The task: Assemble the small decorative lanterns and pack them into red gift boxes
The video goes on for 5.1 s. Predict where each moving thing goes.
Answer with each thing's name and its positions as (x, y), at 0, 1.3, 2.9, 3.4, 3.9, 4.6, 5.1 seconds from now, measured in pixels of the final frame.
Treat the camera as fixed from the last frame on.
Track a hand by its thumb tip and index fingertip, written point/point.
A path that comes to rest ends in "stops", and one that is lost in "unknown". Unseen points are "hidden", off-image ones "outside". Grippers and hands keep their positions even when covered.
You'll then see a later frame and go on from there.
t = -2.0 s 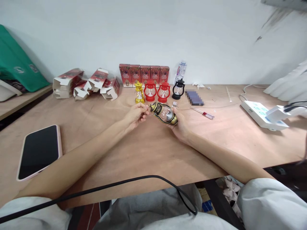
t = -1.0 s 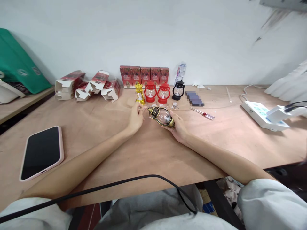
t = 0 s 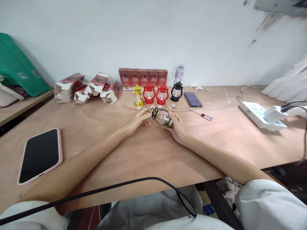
bronze lantern: (162, 118) (165, 115) (163, 114) (172, 107) stops
red gift box: (98, 83) (98, 83) (110, 64) (129, 88) (134, 100) (152, 127) (160, 122)
left hand: (154, 114)/(152, 114) (139, 108)/(141, 106) (88, 65)/(87, 60) (117, 93)/(117, 89) (120, 90)/(122, 88) (143, 116)/(146, 118) (166, 136)/(166, 144)
right hand: (169, 111)/(169, 117) (170, 110)/(168, 114) (166, 119)/(164, 113) (169, 111)/(173, 107) (172, 116)/(188, 103) (155, 140)/(169, 128) unknown

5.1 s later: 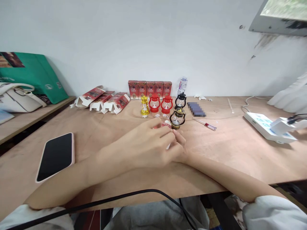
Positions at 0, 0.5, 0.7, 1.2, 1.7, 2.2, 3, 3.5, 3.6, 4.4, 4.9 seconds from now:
red gift box: (166, 130) (169, 131) (165, 128) (159, 131) (159, 131) (159, 130) (166, 122) (166, 122) (165, 123) stops
left hand: (171, 143)/(170, 150) (161, 123)/(160, 120) (162, 115)/(159, 117) (168, 121)/(165, 123) (159, 126)/(166, 125) (157, 128)/(164, 125) (165, 132)/(168, 125) (159, 128)/(173, 125) (156, 125)/(175, 123) (165, 138)/(166, 125) (161, 126)/(163, 123)

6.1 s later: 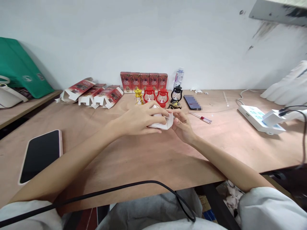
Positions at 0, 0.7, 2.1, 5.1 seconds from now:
red gift box: (158, 119) (149, 119) hidden (155, 124)
left hand: (162, 132)/(163, 125) (163, 128)/(168, 120) (170, 150)/(182, 135) (158, 123)/(151, 103)
right hand: (174, 120)/(170, 114) (167, 123)/(171, 120) unknown

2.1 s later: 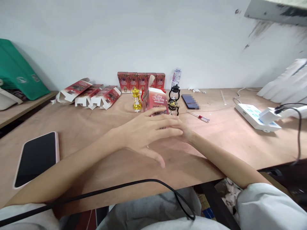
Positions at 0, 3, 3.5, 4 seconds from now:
bronze lantern: (173, 108) hidden (155, 101) (155, 103)
left hand: (168, 150)/(180, 135) (155, 123)/(148, 103) (155, 124)/(154, 101) unknown

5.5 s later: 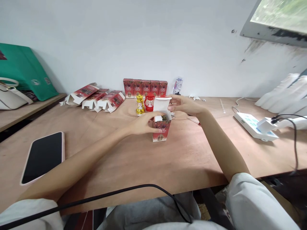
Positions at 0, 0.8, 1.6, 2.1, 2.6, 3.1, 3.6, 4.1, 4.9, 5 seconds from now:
red gift box: (161, 127) (160, 129) (160, 128) (160, 130) (153, 126) (124, 88) (128, 92) stops
gold lantern: (140, 105) (140, 105) (140, 105) (140, 105) (140, 105) (140, 105) (140, 105) (140, 107) (136, 113) (135, 116)
left hand: (164, 131)/(166, 117) (160, 132)/(165, 119) (163, 132)/(155, 110) (162, 133)/(160, 116) (156, 139)/(151, 121) (138, 131)/(135, 123) (137, 132)/(136, 126) (134, 126)/(131, 120) (134, 117)/(140, 120) (135, 118)/(139, 121)
right hand: (166, 110)/(159, 102) (163, 115)/(154, 112) (161, 120)/(152, 111) (152, 115)/(152, 116) (156, 129)/(143, 115) (122, 93)/(121, 77) (125, 91)/(125, 82) (133, 97)/(136, 94) (142, 122)/(140, 122) (144, 127)/(143, 129)

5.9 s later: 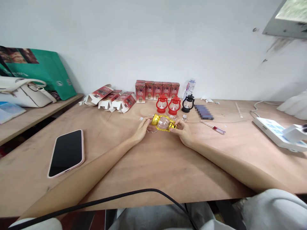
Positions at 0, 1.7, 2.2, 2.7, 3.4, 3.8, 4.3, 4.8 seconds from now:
gold lantern: (164, 123) (139, 116) hidden hidden (152, 125) (154, 129) (156, 136) (155, 134)
small silver button battery: hidden (152, 116) (152, 117) (166, 129) (168, 128) (170, 130) (157, 137) (158, 134)
left hand: (150, 119)/(153, 120) (147, 119)/(139, 113) unknown
right hand: (170, 130)/(176, 126) (154, 117)/(151, 115) (151, 117)/(151, 117) (166, 130)/(165, 131) (170, 129)/(165, 130) (171, 128)/(167, 127) (159, 139)/(158, 142) (166, 136)/(160, 136)

